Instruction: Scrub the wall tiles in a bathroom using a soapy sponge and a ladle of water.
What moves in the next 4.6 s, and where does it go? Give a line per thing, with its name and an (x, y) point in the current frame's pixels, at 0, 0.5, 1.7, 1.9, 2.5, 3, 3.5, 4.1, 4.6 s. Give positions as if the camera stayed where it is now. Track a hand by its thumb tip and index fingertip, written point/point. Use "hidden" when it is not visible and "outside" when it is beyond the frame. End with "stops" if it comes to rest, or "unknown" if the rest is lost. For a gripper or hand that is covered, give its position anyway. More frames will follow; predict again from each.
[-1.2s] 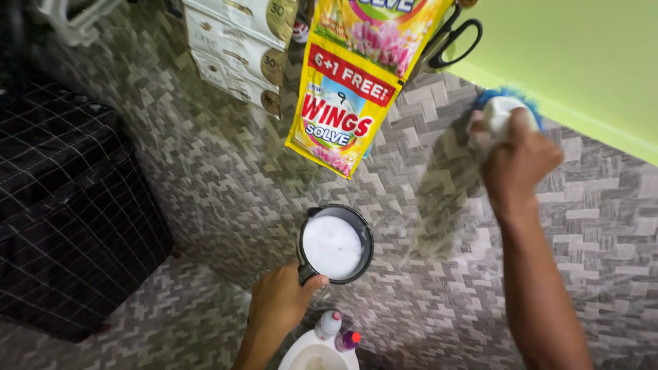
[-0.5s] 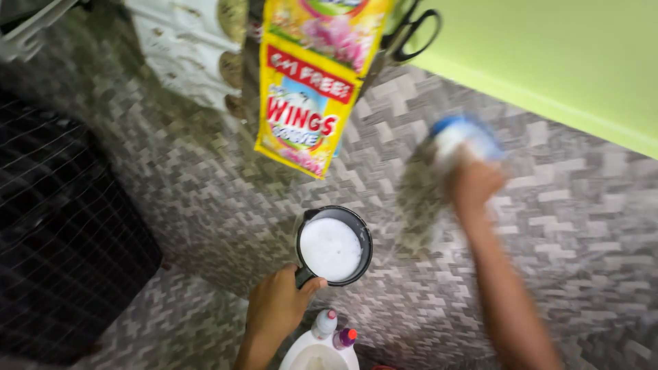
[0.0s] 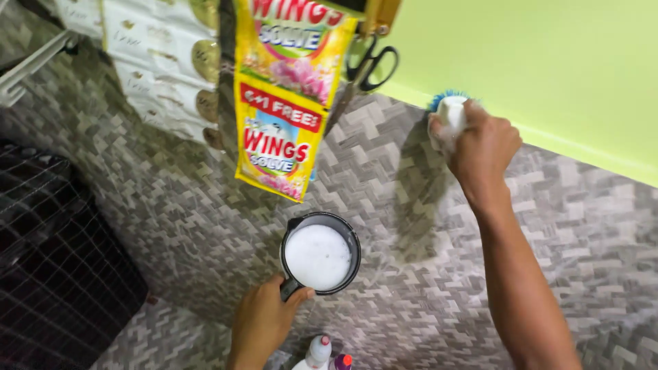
black plastic water ladle: (321, 253) (264, 274) (304, 253) (311, 258) (329, 262) (408, 292) (579, 354) outside outside
white scrub brush with blue bristles: (450, 116) (341, 205) (369, 226) (411, 181) (384, 231) (395, 292) outside outside outside
left hand: (313, 290)/(286, 292) (260, 312)/(234, 323) (295, 287)/(272, 290) (300, 291)/(279, 286) (316, 296)/(293, 296) (396, 325)/(368, 314) outside/(510, 346) outside/(604, 318) (628, 293)/(573, 263)
right hand: (435, 115)/(461, 118) (345, 224)/(345, 220) (368, 240)/(360, 229) (417, 198)/(409, 184) (375, 244)/(381, 233) (395, 309)/(396, 280) outside outside outside

